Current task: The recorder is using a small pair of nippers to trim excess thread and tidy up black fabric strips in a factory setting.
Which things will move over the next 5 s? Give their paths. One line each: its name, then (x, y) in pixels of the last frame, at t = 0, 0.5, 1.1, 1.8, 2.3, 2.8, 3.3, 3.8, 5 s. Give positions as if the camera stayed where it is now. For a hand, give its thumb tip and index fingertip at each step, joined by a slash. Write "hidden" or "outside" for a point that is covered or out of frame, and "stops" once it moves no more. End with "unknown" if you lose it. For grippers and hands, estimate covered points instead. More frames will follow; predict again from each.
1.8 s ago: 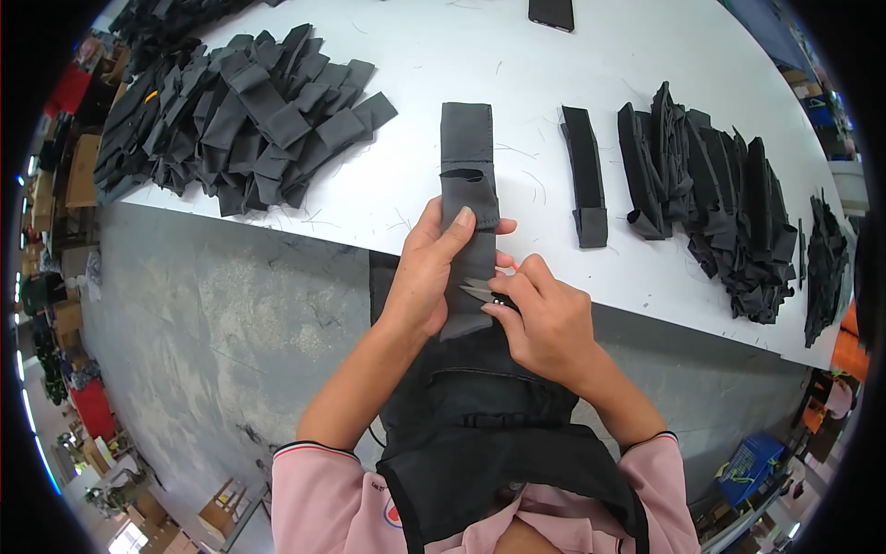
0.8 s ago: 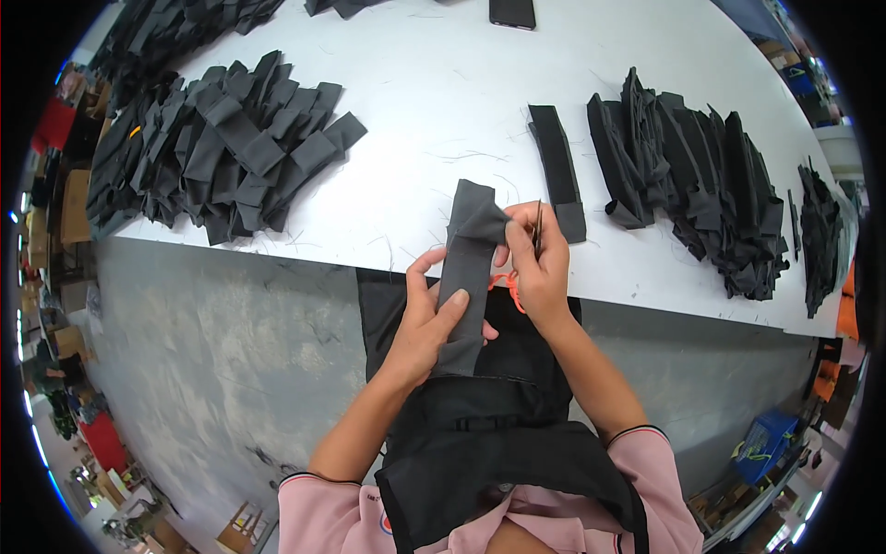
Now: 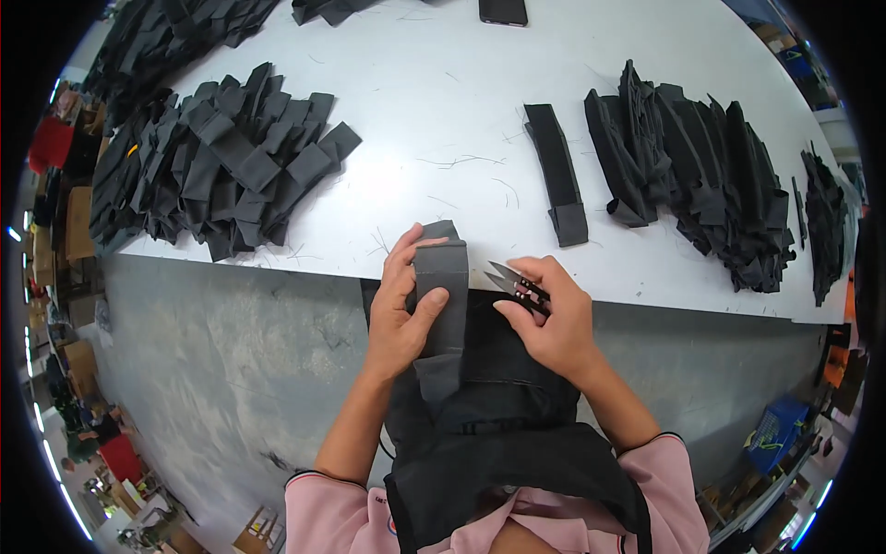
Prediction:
small thread nippers with orange cord: (521, 288) (502, 292) (507, 294) (516, 305) (497, 300) (523, 283) (517, 325) (509, 263) (505, 302)
black fabric strip: (443, 298) (446, 299) (448, 295) (457, 302) (459, 306) (452, 301) (460, 271) (462, 270) (474, 304)
left hand: (449, 289)/(449, 261) (454, 293)/(455, 266) (456, 300)/(452, 281) (465, 297)/(460, 282) (469, 304)/(467, 284) (449, 260)/(446, 264) (415, 216)/(424, 219) (462, 276)/(458, 274) (478, 317)/(471, 309)
right hand: (507, 297)/(516, 269) (498, 304)/(500, 279) (498, 302)/(506, 284) (505, 312)/(518, 291) (488, 309)/(503, 294) (505, 292)/(519, 273) (484, 323)/(482, 309) (486, 270)/(495, 265) (515, 310)/(517, 287)

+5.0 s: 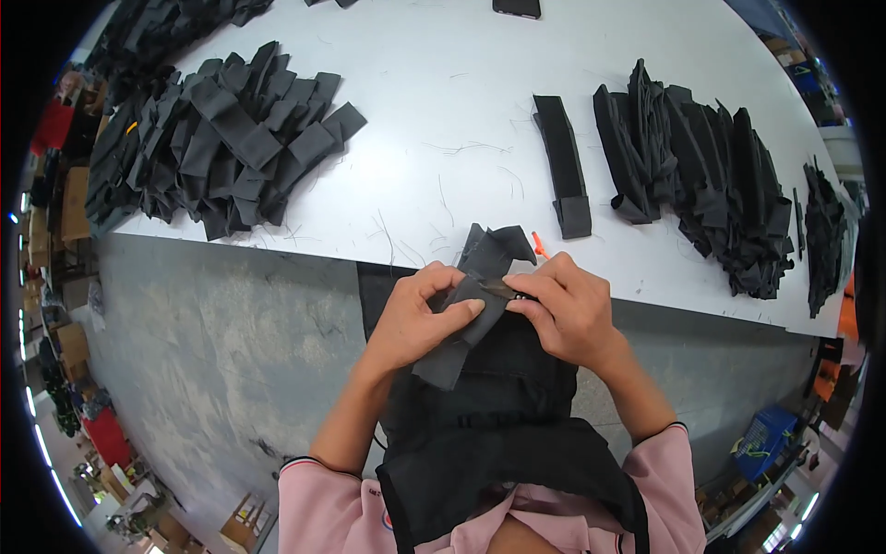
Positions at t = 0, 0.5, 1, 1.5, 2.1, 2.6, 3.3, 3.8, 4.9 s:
small thread nippers with orange cord: (507, 292) (508, 293) (503, 298) (520, 294) (513, 299) (524, 301) (534, 299) (518, 293) (511, 310)
black fabric strip: (473, 294) (473, 301) (473, 312) (469, 299) (475, 296) (475, 295) (470, 296) (480, 290) (468, 290)
left hand: (477, 307)/(470, 298) (474, 316)/(468, 303) (474, 330)/(468, 316) (472, 314)/(467, 300) (485, 309)/(479, 292) (480, 303)/(475, 291) (474, 293)/(471, 289) (472, 269)/(454, 296) (461, 256)/(470, 259)
right hand: (516, 301)/(519, 277) (520, 304)/(523, 281) (519, 308)/(514, 287) (516, 307)/(515, 287) (511, 306)/(515, 284) (514, 307)/(523, 287) (528, 304)/(538, 283) (487, 292)/(494, 270) (515, 318)/(518, 296)

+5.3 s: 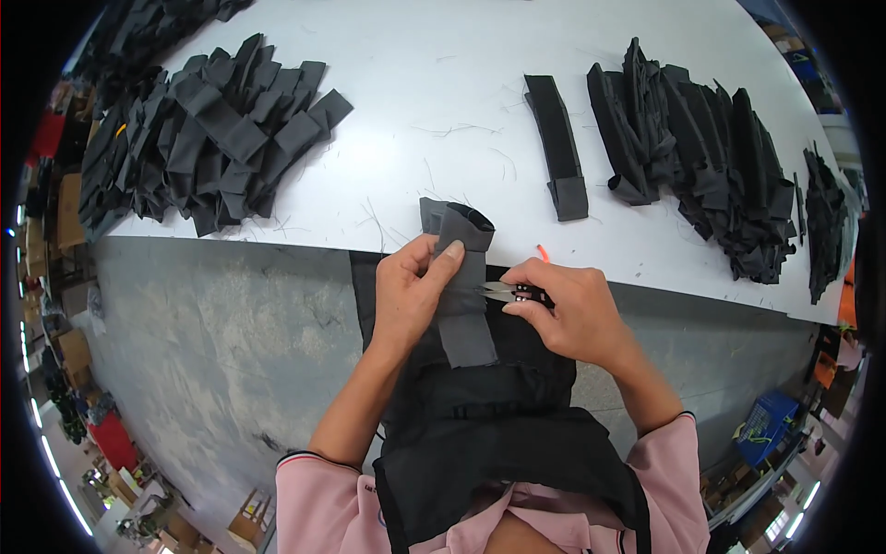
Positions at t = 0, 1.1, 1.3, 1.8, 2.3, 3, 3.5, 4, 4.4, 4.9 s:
small thread nippers with orange cord: (515, 292) (515, 291) (508, 305) (496, 304) (504, 304) (502, 305) (509, 306) (576, 288) (578, 179) (578, 155)
black fabric strip: (464, 280) (467, 285) (469, 283) (478, 284) (478, 284) (479, 287) (480, 283) (414, 217) (172, 113) (156, 128)
left hand: (457, 243)/(458, 259) (463, 246)/(470, 261) (461, 247)/(468, 261) (472, 245)/(477, 266) (472, 249)/(475, 269) (476, 253)/(481, 269) (477, 250)/(477, 268) (389, 203)/(410, 219) (168, 171)/(170, 158) (256, 138)/(251, 113)
right hand: (514, 305)/(513, 282) (502, 308)/(511, 282) (513, 317)/(515, 292) (505, 314)/(506, 296) (512, 315)/(514, 294) (501, 321)/(503, 299) (510, 313)/(508, 294) (552, 268)/(539, 270) (561, 180)/(569, 160) (560, 168)/(578, 131)

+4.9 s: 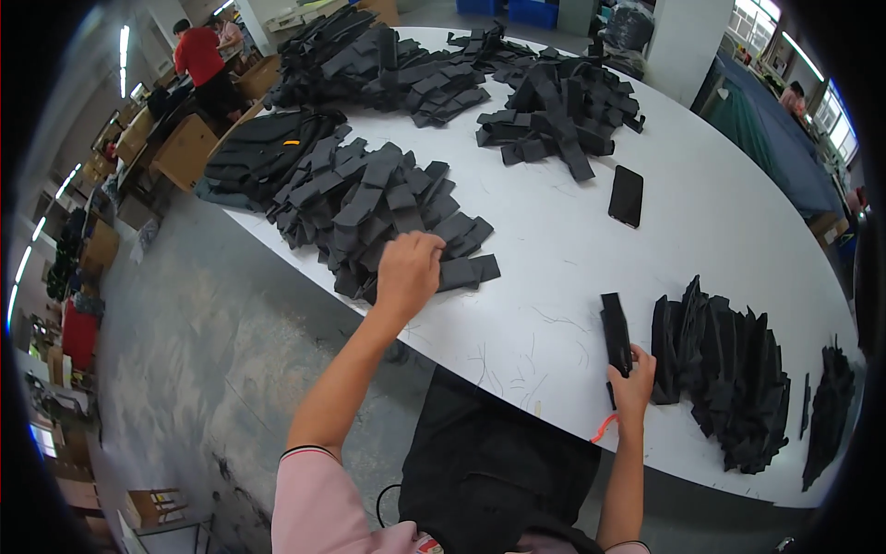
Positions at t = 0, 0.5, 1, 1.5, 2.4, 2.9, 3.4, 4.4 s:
small thread nippers with orange cord: (630, 361) (598, 394) (609, 380) (601, 375) (622, 391) (624, 408) (610, 409) (602, 419)
black fabric strip: (617, 346) (579, 365) (591, 373) (585, 366) (615, 378) (602, 397) (592, 400) (582, 423)
left hand: (434, 262)/(441, 243) (573, 368)/(578, 339) (578, 382)/(584, 345) (561, 363)/(568, 344) (594, 362)/(589, 374) (580, 366)/(583, 385) (587, 371)/(591, 379) (588, 389)/(587, 405)
right hand: (615, 369)/(635, 344) (568, 398)/(580, 373) (587, 380)/(596, 361) (597, 385)/(607, 361) (612, 396)/(611, 381) (609, 412)/(628, 392) (609, 420)/(619, 403) (603, 429)/(610, 413)

